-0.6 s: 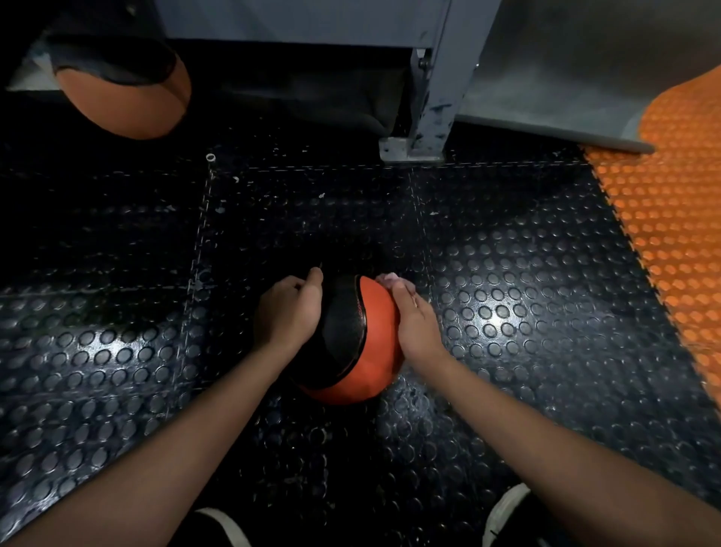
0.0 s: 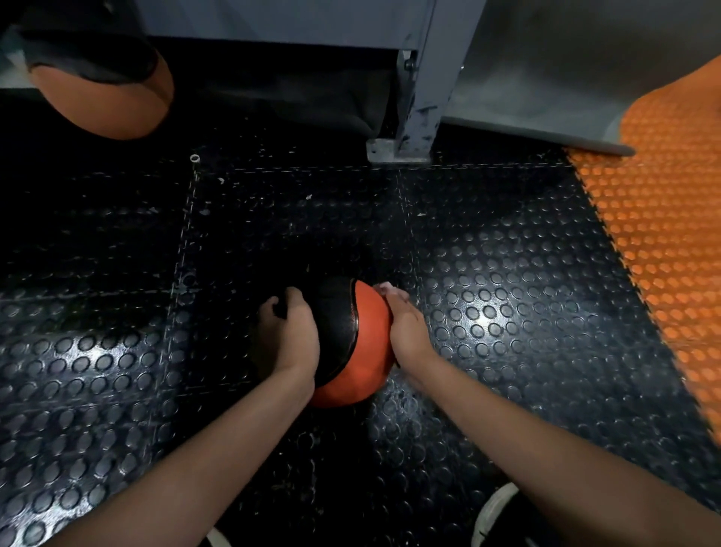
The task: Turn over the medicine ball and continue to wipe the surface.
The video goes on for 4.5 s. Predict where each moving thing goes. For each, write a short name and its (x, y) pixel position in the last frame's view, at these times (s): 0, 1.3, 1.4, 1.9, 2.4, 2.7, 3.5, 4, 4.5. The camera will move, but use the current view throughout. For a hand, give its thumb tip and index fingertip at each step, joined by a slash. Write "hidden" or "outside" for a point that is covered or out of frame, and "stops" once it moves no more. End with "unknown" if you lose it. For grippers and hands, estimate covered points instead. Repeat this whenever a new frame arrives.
orange and black medicine ball: (333, 341) (328, 346) (328, 348) (331, 340) (325, 336) (330, 331) (341, 333) (334, 324) (327, 325)
navy and pink towel: (391, 292) (382, 288) (366, 280) (368, 274) (376, 263) (377, 269) (405, 343) (378, 266) (374, 268)
left hand: (287, 283)/(285, 290) (293, 272)/(294, 282) (290, 266)/(296, 272) (304, 279)/(290, 278) (279, 257)/(265, 257) (290, 274)/(279, 278) (310, 269)/(296, 277) (300, 254)/(297, 266) (287, 257)/(292, 273)
right hand: (386, 286)/(363, 295) (379, 284)/(365, 278) (373, 283)/(357, 279) (374, 276)/(358, 273) (378, 265)/(362, 261) (374, 271)/(356, 272) (380, 286)/(364, 299) (370, 264)/(353, 269) (371, 267)/(352, 268)

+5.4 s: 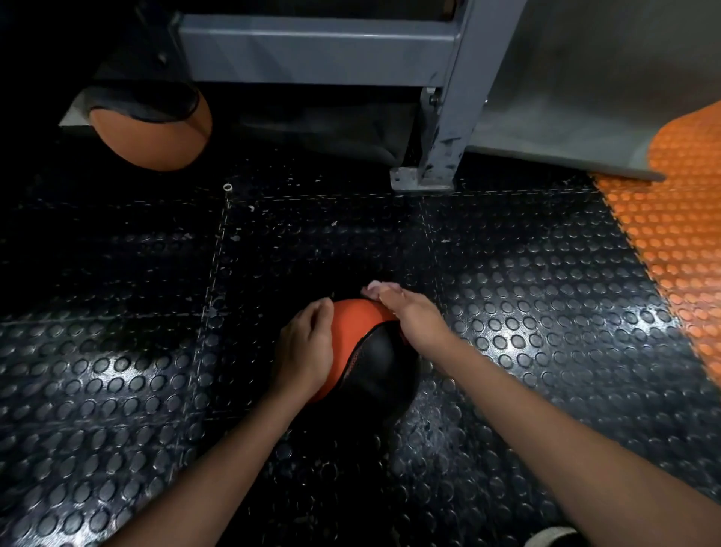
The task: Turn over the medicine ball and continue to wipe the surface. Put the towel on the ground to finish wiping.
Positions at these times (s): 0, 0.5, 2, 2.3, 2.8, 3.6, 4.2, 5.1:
orange and black medicine ball: (358, 362) (360, 366) (363, 363) (359, 362) (360, 363) (360, 377) stops
navy and pink towel: (381, 290) (377, 296) (414, 306) (411, 318) (418, 319) (435, 390) (524, 347) (520, 339)
left hand: (323, 299)/(330, 299) (337, 302)/(346, 299) (342, 301)/(337, 296) (326, 297)/(331, 299) (328, 301)/(332, 298) (332, 310)/(326, 310) (330, 306)/(327, 305) (328, 303)/(329, 309)
right hand: (375, 287)/(362, 297) (381, 297)/(365, 305) (413, 303)/(393, 309) (409, 311)/(387, 321) (419, 313)/(397, 314) (440, 395)/(427, 356) (572, 341)/(553, 324) (516, 358)/(509, 333)

